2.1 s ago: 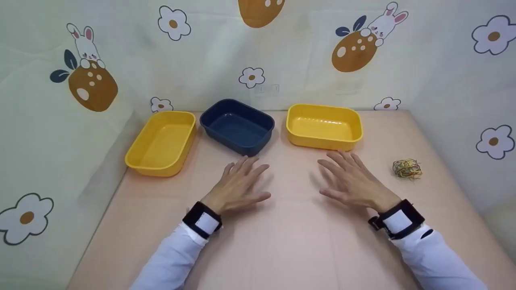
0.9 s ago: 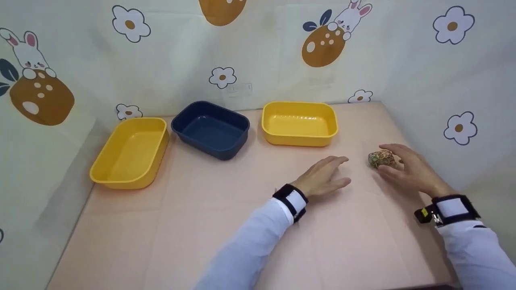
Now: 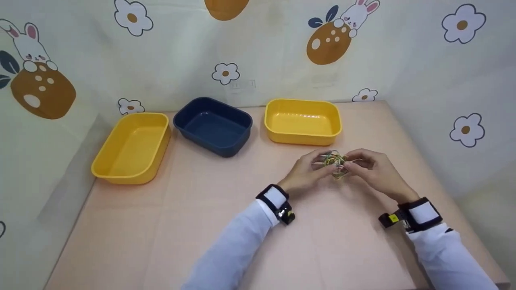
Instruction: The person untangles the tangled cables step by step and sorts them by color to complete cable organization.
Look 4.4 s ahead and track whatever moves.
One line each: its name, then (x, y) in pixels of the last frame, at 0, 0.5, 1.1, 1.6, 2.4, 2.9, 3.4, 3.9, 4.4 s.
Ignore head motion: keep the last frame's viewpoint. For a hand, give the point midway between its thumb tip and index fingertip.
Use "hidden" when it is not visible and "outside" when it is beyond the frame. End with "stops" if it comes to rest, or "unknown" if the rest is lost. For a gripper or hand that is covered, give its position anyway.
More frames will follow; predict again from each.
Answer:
tangled bundle of colored wires: (335, 164) (285, 164) (263, 166) (255, 167) (254, 168) (255, 170) (253, 170) (255, 153) (248, 141)
green wire: hidden hidden hidden hidden (263, 154) (271, 147) (285, 137) (295, 127) (297, 119)
left hand: (332, 162) (282, 160) (263, 163) (260, 161) (261, 163) (261, 166) (261, 169) (262, 152) (255, 136)
right hand: (341, 165) (294, 164) (272, 166) (267, 163) (271, 156) (287, 144) (311, 128) (333, 115) (343, 111)

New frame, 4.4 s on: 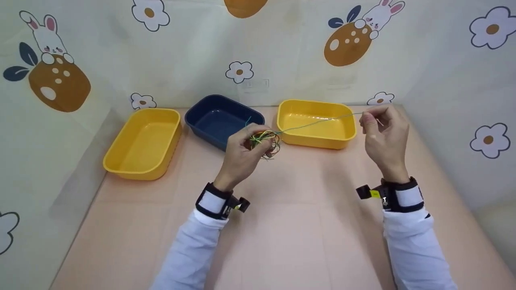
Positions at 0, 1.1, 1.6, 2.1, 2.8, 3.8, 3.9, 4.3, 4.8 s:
tangled bundle of colored wires: (264, 143) (222, 128) (231, 132) (236, 138) (251, 141) (271, 155) (271, 155) (267, 151) (260, 151)
green wire: (318, 122) (365, 104) (354, 83) (311, 120) (305, 120) stops
left hand: (270, 138) (227, 121) (236, 127) (242, 134) (250, 129) (276, 147) (276, 148) (271, 147) (265, 146)
right hand: (363, 116) (390, 109) (371, 90) (335, 119) (318, 120) (288, 147) (291, 145) (302, 138) (309, 142)

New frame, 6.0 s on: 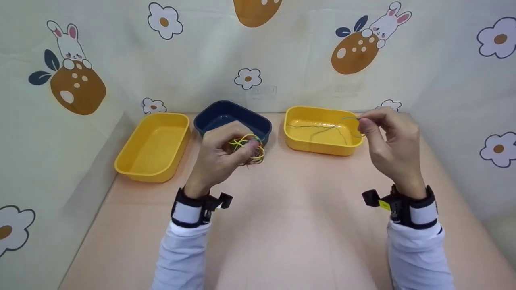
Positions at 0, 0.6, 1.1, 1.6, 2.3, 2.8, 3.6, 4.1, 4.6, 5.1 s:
tangled bundle of colored wires: (248, 149) (237, 144) (238, 143) (244, 144) (271, 156) (280, 162) (276, 162) (272, 160) (269, 158) (268, 154)
green wire: (338, 123) (336, 110) (321, 109) (319, 129) stops
green wire: hidden hidden hidden hidden hidden (291, 151) (310, 138) (311, 134) (318, 130) (320, 126)
left hand: (251, 146) (238, 140) (238, 138) (245, 137) (272, 146) (285, 156) (284, 158) (282, 156) (277, 155) (271, 147)
right hand: (357, 122) (354, 110) (327, 120) (318, 127) (289, 149) (289, 156) (319, 134) (334, 123) (345, 118) (353, 114)

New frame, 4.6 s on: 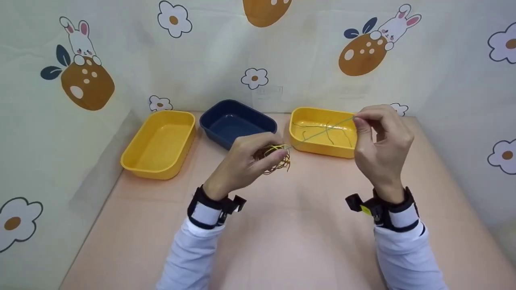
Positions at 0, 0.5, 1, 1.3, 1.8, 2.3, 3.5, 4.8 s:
tangled bundle of colored wires: (274, 158) (273, 153) (265, 144) (263, 139) (276, 148) (277, 148) (255, 135) (256, 134)
green wire: (325, 130) (326, 127) (324, 124) (313, 118) (295, 136) (296, 146) (303, 141) (319, 131)
left hand: (282, 154) (276, 147) (268, 137) (267, 134) (280, 145) (281, 144) (253, 126) (255, 126)
right hand: (353, 119) (361, 116) (362, 115) (341, 121) (293, 147) (292, 159) (315, 147) (329, 128)

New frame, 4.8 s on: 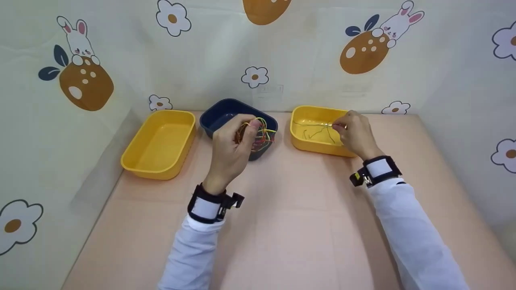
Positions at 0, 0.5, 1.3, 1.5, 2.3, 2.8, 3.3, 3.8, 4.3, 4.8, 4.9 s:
tangled bundle of colored wires: (256, 135) (263, 139) (266, 139) (272, 144) (285, 151) (279, 143) (270, 139) (268, 138) (263, 136) (259, 132) (258, 132)
green wire: hidden hidden hidden hidden hidden (290, 153) (291, 157) (320, 154) (327, 130) (350, 120) (348, 116)
left hand: (256, 126) (263, 130) (266, 132) (271, 135) (285, 141) (274, 133) (267, 130) (268, 129) (262, 127) (256, 124) (256, 124)
right hand: (330, 127) (331, 135) (326, 129) (316, 130) (301, 150) (288, 159) (292, 155) (309, 144) (330, 133) (349, 122) (349, 121)

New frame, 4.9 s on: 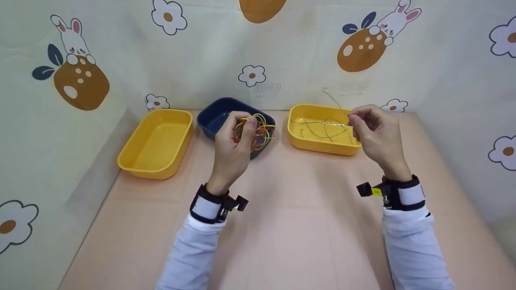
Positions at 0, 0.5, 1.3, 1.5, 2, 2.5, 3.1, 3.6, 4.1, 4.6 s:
tangled bundle of colored wires: (255, 131) (258, 133) (267, 138) (272, 142) (283, 147) (284, 150) (284, 157) (305, 138) (306, 136) (313, 133)
green wire: (345, 114) (332, 112) hidden hidden hidden hidden hidden hidden hidden hidden
left hand: (252, 123) (255, 124) (265, 129) (270, 132) (279, 139) (280, 139) (271, 137) (278, 134) (284, 141) (266, 134)
right hand: (346, 120) (339, 125) (319, 132) (308, 135) (297, 143) (286, 144) (276, 157) (297, 138) (299, 137) (308, 134)

